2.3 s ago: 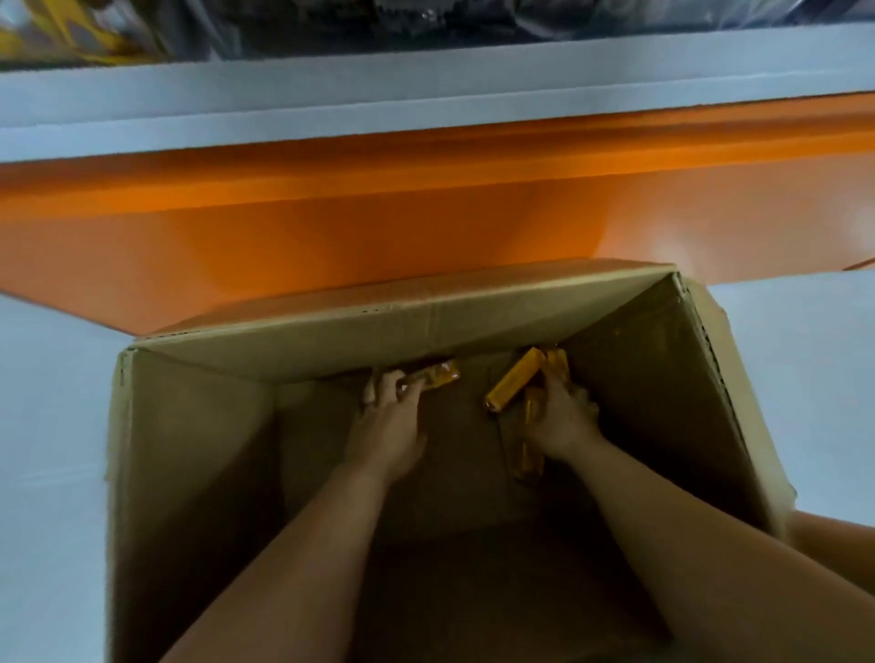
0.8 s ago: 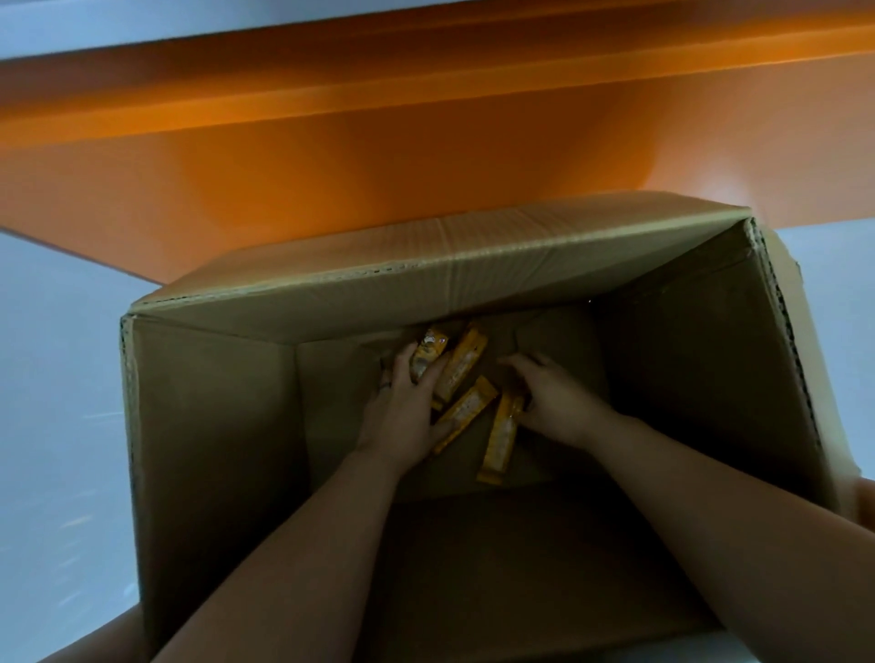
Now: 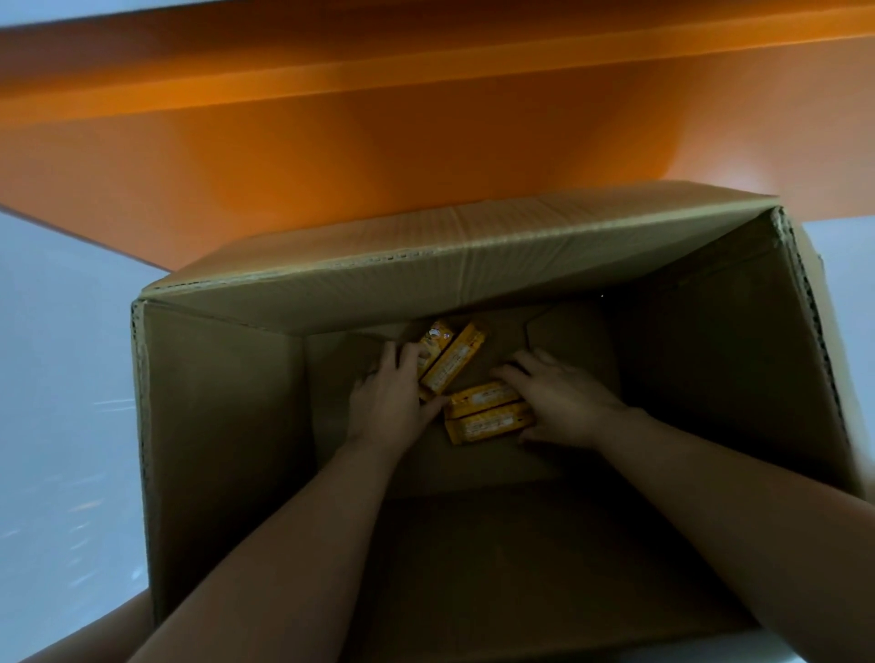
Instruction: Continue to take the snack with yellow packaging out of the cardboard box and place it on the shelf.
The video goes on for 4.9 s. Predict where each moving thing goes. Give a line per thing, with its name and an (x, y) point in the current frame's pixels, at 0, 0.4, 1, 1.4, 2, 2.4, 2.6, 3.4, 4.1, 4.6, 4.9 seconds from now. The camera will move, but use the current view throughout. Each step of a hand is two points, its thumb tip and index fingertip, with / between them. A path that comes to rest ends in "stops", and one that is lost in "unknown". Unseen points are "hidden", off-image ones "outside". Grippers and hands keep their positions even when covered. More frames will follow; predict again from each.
yellow snack packet: (433, 344) (440, 338) (419, 323) hidden hidden hidden hidden hidden hidden hidden hidden
yellow snack packet: (454, 358) (459, 352) (462, 341) hidden hidden hidden hidden hidden hidden hidden hidden
yellow snack packet: (483, 398) (495, 377) (576, 333) hidden hidden hidden hidden hidden hidden hidden hidden
yellow snack packet: (489, 424) (500, 401) (601, 466) hidden hidden hidden hidden hidden hidden hidden hidden
left hand: (445, 393)/(423, 346) (450, 379)/(429, 320) (442, 389)/(423, 269) unknown
right hand: (510, 430)/(485, 363) (510, 410)/(495, 343) (543, 419)/(537, 301) unknown

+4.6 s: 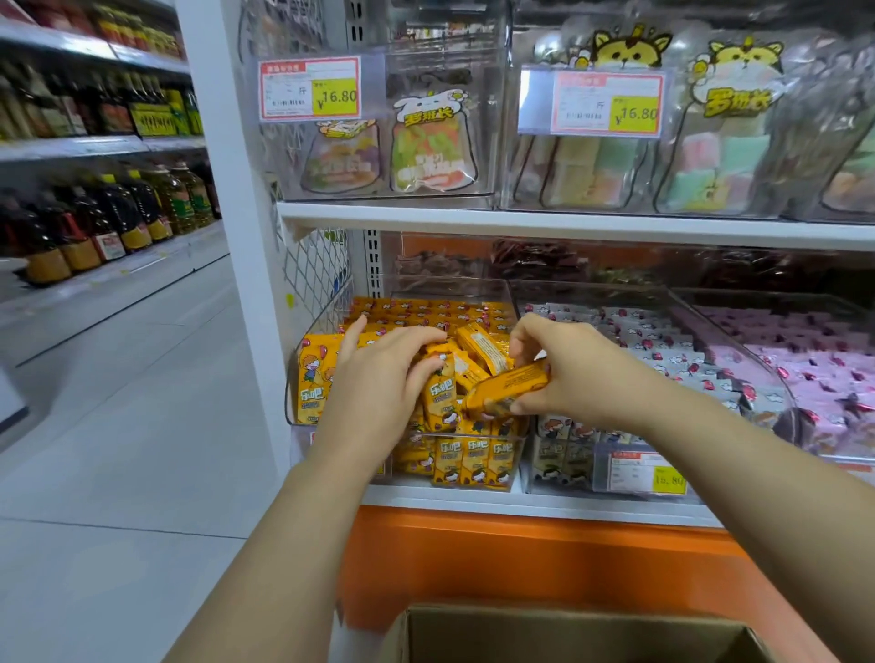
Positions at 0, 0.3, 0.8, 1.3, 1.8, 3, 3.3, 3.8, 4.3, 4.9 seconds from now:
yellow snack packet: (506, 388) (488, 379) (468, 403) stops
yellow snack packet: (483, 349) (483, 349) (483, 349) (457, 334) (517, 363) (499, 382) (508, 409) (500, 411) stops
yellow snack packet: (465, 366) (465, 366) (465, 366) (465, 366) (465, 366) (465, 366) (465, 366) (468, 332) (476, 310) (460, 318)
left hand: (436, 350)/(441, 332) (435, 364)/(446, 348) (463, 393)/(466, 346) (462, 384)/(464, 368) (457, 380)/(458, 368) (474, 377)/(474, 340) (480, 384)/(475, 368) (475, 381)/(466, 353) (439, 372)/(437, 345) (360, 362)/(369, 329)
right hand: (505, 407)/(509, 357) (468, 396)/(475, 340) (464, 426)/(444, 362) (471, 386)/(450, 336) (517, 318)/(527, 310) (488, 382)/(494, 334) (502, 399)/(517, 397) (479, 353)/(470, 348) (512, 295)/(496, 295) (490, 264)/(489, 315)

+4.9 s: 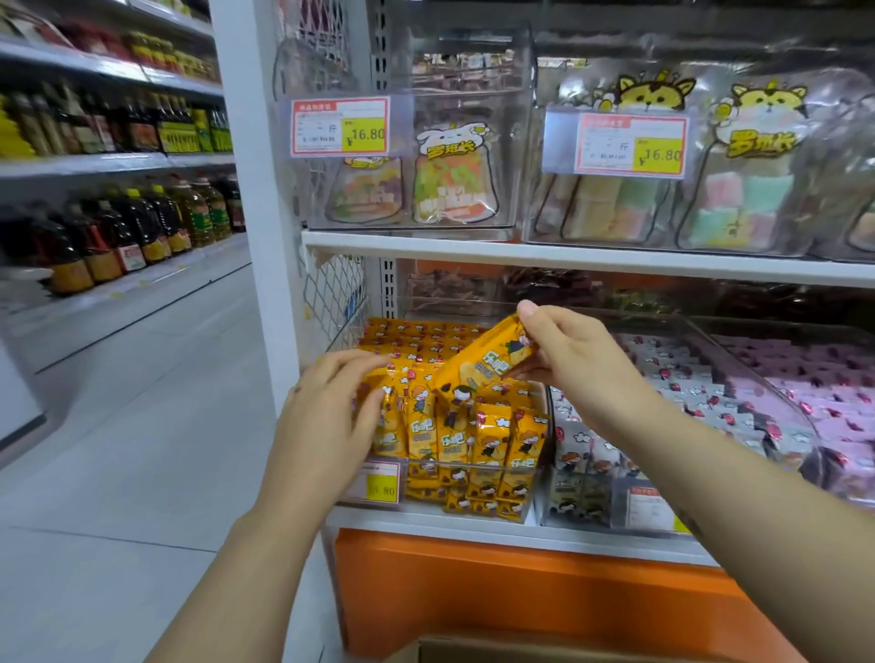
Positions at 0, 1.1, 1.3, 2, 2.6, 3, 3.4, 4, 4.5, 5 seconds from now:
yellow snack packet: (485, 358) (454, 418) (450, 421) (470, 370) (451, 377) (451, 377) (449, 374) (469, 351) stops
left hand: (377, 389)/(387, 356) (399, 411)/(397, 371) (398, 425)/(396, 386) (388, 405)/(380, 352) (405, 423)/(416, 383) (401, 409)/(410, 379) (452, 396)/(444, 369) (452, 384)/(457, 390) (444, 390)/(449, 393) (453, 354)/(455, 344)
right hand: (511, 297)/(507, 346) (456, 399)/(452, 356) (449, 398)/(438, 353) (473, 350)/(488, 330) (426, 454)/(413, 402) (423, 429)/(405, 380) (465, 404)/(450, 385) (482, 383)/(467, 390) (464, 425)/(468, 427) (513, 361)/(492, 351)

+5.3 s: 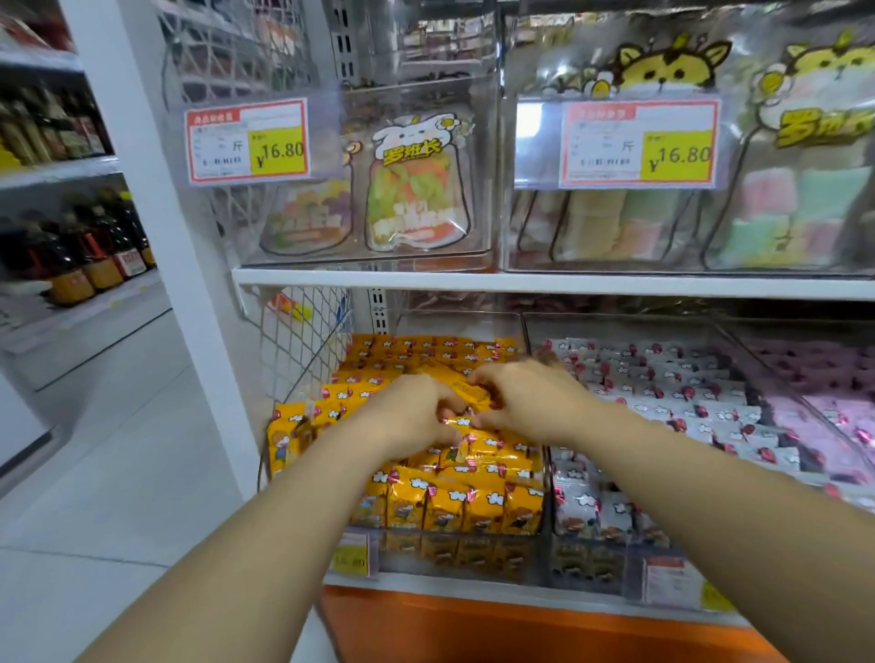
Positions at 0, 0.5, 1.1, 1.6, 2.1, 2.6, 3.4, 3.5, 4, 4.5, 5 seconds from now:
yellow snack packet: (454, 384) (460, 389) (452, 383) (452, 383) (452, 383) (452, 383) (452, 383) (452, 383) (435, 399) (454, 410) (454, 410)
left hand: (465, 434)/(468, 403) (459, 453)/(462, 438) (479, 437)/(487, 400) (469, 428)/(483, 405) (461, 482)/(478, 441) (463, 464)/(476, 406) (476, 461)/(480, 408) (455, 443)/(460, 392) (416, 463)/(417, 460) (356, 482)/(365, 407) (367, 480)/(376, 403)
right hand: (465, 414)/(461, 370) (479, 391)/(466, 361) (505, 439)/(497, 420) (488, 436)/(476, 406) (485, 493)/(477, 479) (473, 505)/(476, 461) (475, 466)/(471, 437) (471, 425)/(458, 393) (460, 422)/(435, 414) (393, 490)/(386, 429) (367, 474)/(379, 429)

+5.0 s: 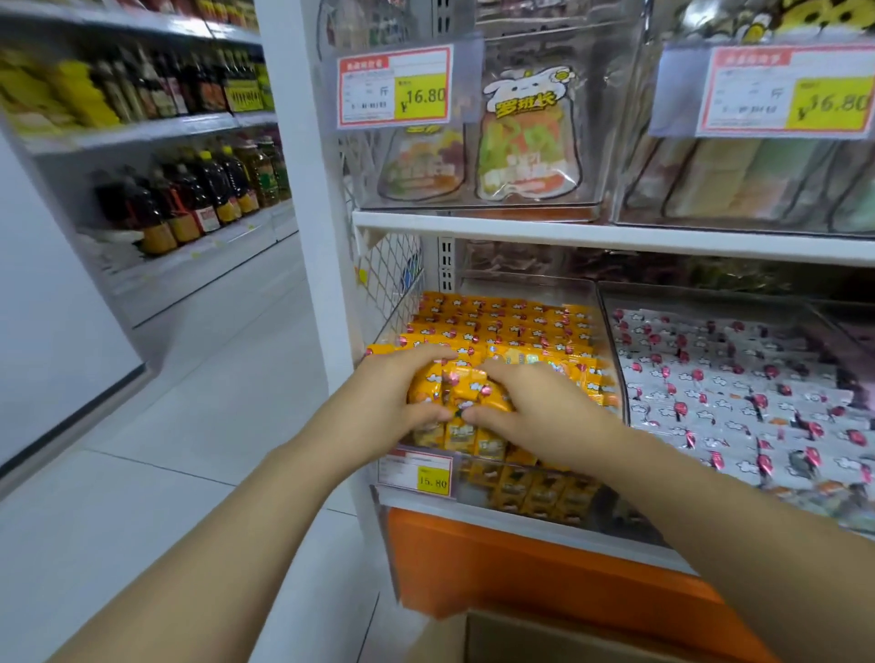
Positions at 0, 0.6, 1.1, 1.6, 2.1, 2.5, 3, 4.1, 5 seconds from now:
yellow snack packet: (520, 360) (520, 360) (520, 360) (520, 360) (520, 360) (520, 360) (520, 360) (512, 360) (453, 402)
left hand: (453, 415)/(463, 348) (456, 436)/(468, 372) (389, 389)/(422, 330) (383, 434)/(401, 383) (373, 420)/(379, 387) (378, 421)/(381, 400) (375, 426)/(382, 414) (409, 448)/(416, 423) (397, 413)/(397, 415)
right hand: (454, 409)/(461, 373) (451, 446)/(457, 393) (412, 428)/(425, 392) (424, 397)/(409, 376) (374, 416)/(379, 374) (398, 426)/(382, 374) (404, 420)/(389, 388) (531, 377)/(514, 336) (450, 403)/(447, 364)

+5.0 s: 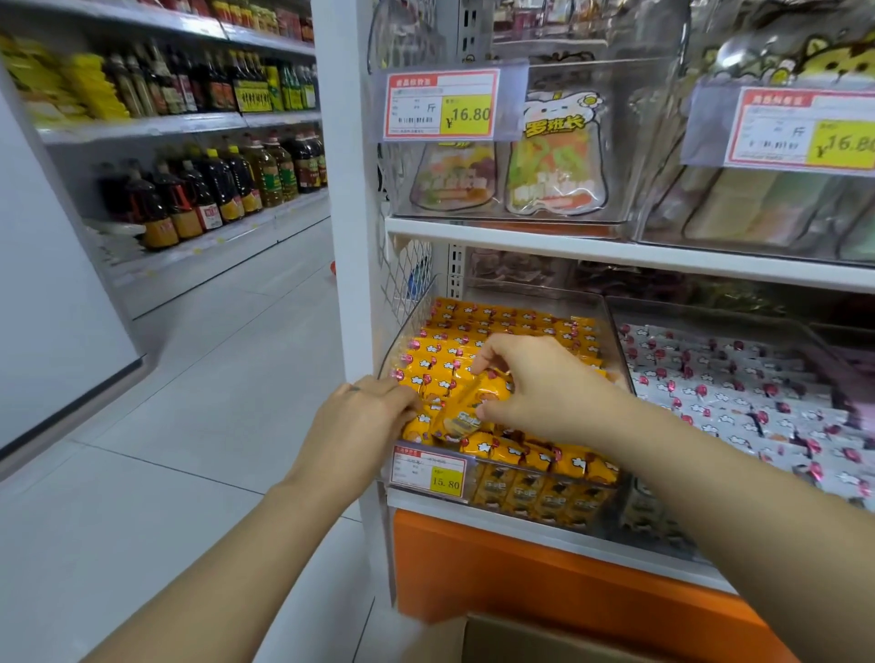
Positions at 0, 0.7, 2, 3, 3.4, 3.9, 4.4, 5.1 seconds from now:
yellow snack packet: (472, 406) (451, 423) hidden hidden hidden hidden hidden hidden
left hand: (413, 415)/(412, 417) (420, 420)/(420, 417) (484, 424)/(483, 408) (482, 425)/(479, 433) (564, 451)/(560, 425) (549, 441)/(542, 453) (555, 447)/(547, 459) (397, 416)/(413, 396)
right hand: (468, 407)/(467, 369) (438, 403)/(439, 385) (487, 453)/(487, 424) (532, 425)/(530, 416) (577, 463)/(584, 443) (567, 459)/(580, 456) (576, 450)/(568, 434) (437, 429)/(431, 361)

